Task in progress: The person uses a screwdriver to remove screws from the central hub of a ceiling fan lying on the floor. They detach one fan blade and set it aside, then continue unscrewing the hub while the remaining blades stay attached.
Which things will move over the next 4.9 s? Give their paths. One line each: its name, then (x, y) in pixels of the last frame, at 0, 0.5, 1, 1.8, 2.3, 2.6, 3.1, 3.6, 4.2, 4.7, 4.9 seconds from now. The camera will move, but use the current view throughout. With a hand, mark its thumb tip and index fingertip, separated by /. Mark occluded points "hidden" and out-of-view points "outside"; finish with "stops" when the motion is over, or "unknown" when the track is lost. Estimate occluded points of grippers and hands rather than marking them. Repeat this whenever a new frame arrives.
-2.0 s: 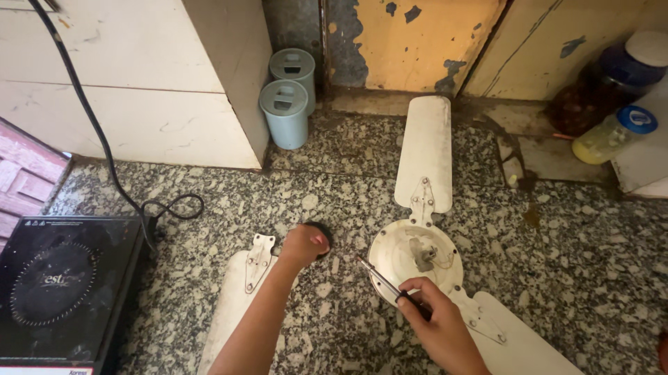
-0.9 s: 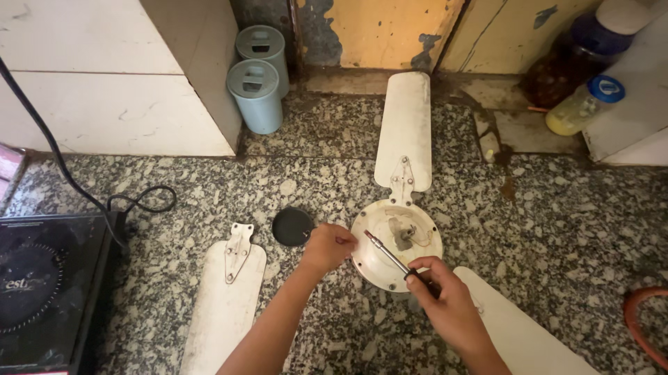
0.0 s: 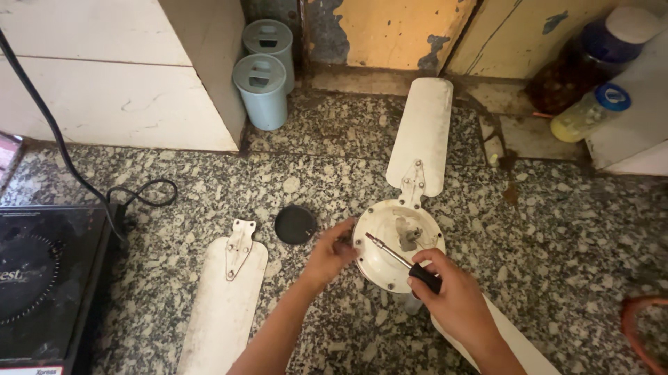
black-handled screwdriver: (407, 266) (390, 249) (379, 249) (378, 247) (377, 245) (375, 246) (372, 245) (373, 244) (368, 242) (370, 243) (363, 243)
left hand: (358, 251)/(355, 223) (366, 256)/(356, 226) (368, 258)/(358, 226) (367, 259)/(359, 226) (363, 253)/(360, 239) stops
right hand: (409, 280)/(416, 260) (407, 264)/(399, 248) (401, 257)/(391, 251) (399, 254)/(388, 246) (405, 250)/(390, 246) (407, 252)/(388, 245) (405, 251)/(387, 246) (394, 249)/(385, 245) (396, 248)/(381, 239) (385, 250)/(377, 235) (369, 249)/(378, 237)

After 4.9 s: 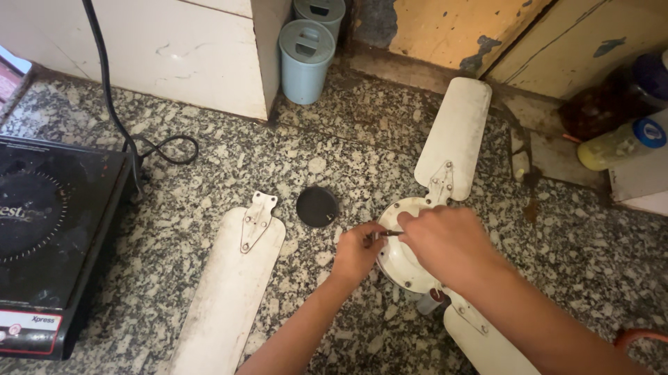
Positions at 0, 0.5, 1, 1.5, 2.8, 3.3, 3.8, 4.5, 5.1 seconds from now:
black-handled screwdriver: (398, 233) (412, 225) (412, 237) (407, 238) (408, 236) (389, 237) (413, 227) (422, 235) (422, 227)
white ceiling fan with two blades: (419, 244) (420, 244) (420, 244) (419, 245) (419, 244) (416, 245) (423, 250) (431, 253) (431, 253)
left hand: (383, 242)/(384, 231) (385, 244)/(385, 233) (386, 244)/(385, 233) (386, 245)/(384, 235) (384, 246)/(384, 234) (395, 255)/(390, 221) (409, 246)/(407, 221) (416, 241)/(418, 217) (415, 247)/(411, 221)
right hand: (404, 241)/(413, 230) (419, 235)/(428, 223) (422, 250)/(424, 237) (416, 240)/(429, 239) (430, 236)/(426, 225) (388, 222)/(415, 221) (409, 240)/(411, 217) (417, 247)/(414, 209) (409, 237)/(435, 231)

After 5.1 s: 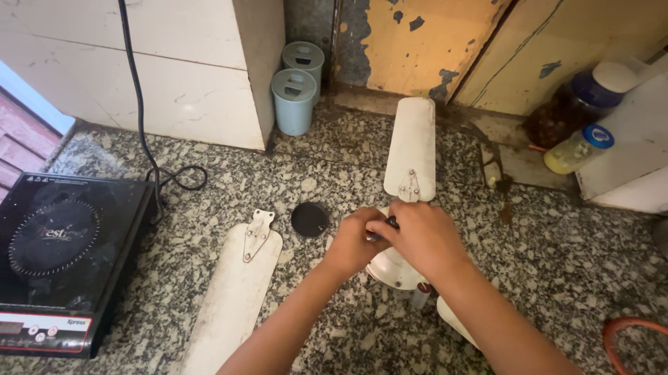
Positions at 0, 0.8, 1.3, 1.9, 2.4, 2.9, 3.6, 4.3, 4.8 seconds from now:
black-handled screwdriver: (389, 223) (385, 225) (381, 226) (387, 220) (386, 225) (385, 223) (386, 228) (376, 233) (366, 243)
left hand: (388, 243)/(384, 221) (382, 241)/(383, 220) (385, 237)/(382, 216) (384, 239)/(378, 220) (383, 236)/(383, 221) (386, 240)/(382, 217) (384, 240)/(386, 222) (385, 245)/(386, 229) (377, 265)/(370, 255)
right hand: (379, 231)/(401, 226) (379, 241)/(399, 225) (382, 235)/(374, 217) (379, 232)/(404, 225) (380, 233)/(377, 212) (379, 233)/(388, 216) (383, 237)/(393, 223) (384, 241)/(384, 219) (389, 243)/(387, 238)

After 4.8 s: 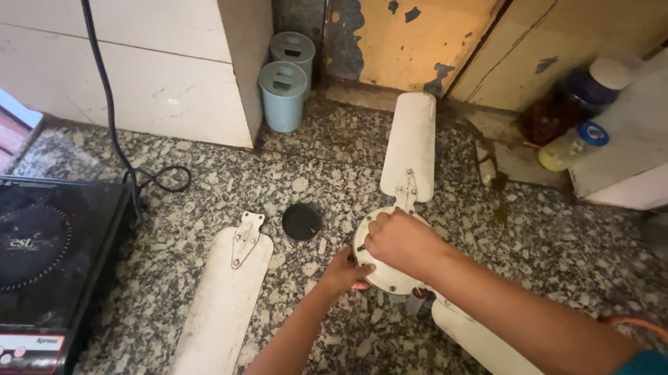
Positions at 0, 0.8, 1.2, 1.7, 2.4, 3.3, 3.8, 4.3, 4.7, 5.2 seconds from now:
black-handled screwdriver: (363, 247) (373, 242) (375, 241) (388, 220) (359, 248) (386, 249) (403, 260) (434, 296) (449, 316) (470, 327)
small metal screw: hidden hidden hidden hidden hidden hidden hidden (404, 295) (419, 316) (433, 324)
left hand: (374, 266)/(366, 254) (371, 264)/(364, 249) (370, 258)/(366, 242) (372, 258)/(365, 247) (310, 227)/(317, 224) (327, 231)/(325, 227) (376, 266)/(375, 261) (399, 290)/(400, 292) (414, 311)/(416, 312) (429, 318)/(431, 318)
right hand: (387, 246)/(385, 241) (382, 244)/(393, 246) (384, 247)/(394, 250) (402, 229)/(403, 226) (369, 248)/(360, 254) (366, 250)/(373, 261) (381, 260)/(376, 259) (412, 291)/(407, 288) (424, 313)/(417, 304) (441, 322)/(439, 311)

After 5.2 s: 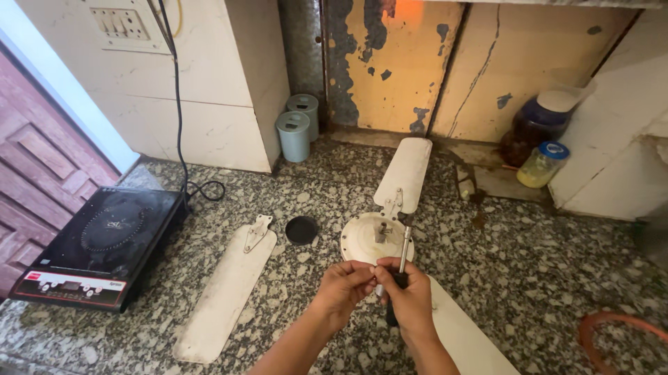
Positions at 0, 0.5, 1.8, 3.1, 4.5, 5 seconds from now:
black-handled screwdriver: (401, 276) (390, 274) (392, 279) (385, 263) (358, 244) (349, 239)
small metal screw: (374, 273) (364, 269) hidden (349, 253) stops
left hand: (370, 268)/(373, 270) (362, 270)/(364, 266) (346, 257)/(347, 258) (353, 261)/(353, 246) (356, 263)/(354, 256) (356, 263)/(355, 255)
right hand: (377, 269)/(379, 264) (370, 267)/(368, 266) (384, 271)/(375, 275) (385, 275)/(382, 256) (370, 251)/(362, 241) (366, 241)/(361, 240)

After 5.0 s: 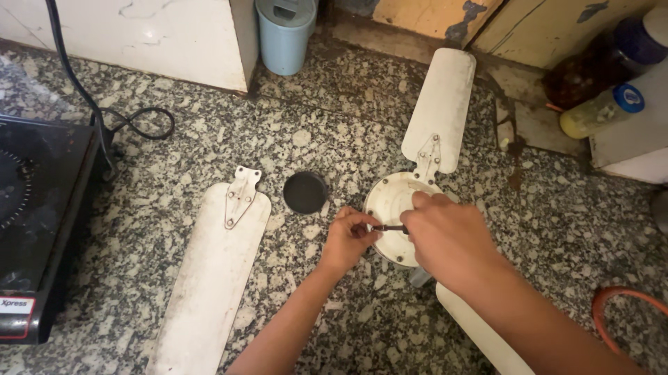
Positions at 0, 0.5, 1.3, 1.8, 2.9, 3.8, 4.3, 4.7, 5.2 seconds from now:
right hand: (428, 236)/(418, 233) (403, 234)/(415, 228) (423, 240)/(416, 226) (430, 244)/(422, 231) (417, 242)/(422, 235) (408, 235)/(418, 229) (405, 235)/(423, 234) (408, 237)/(415, 223) (423, 226)/(411, 210)

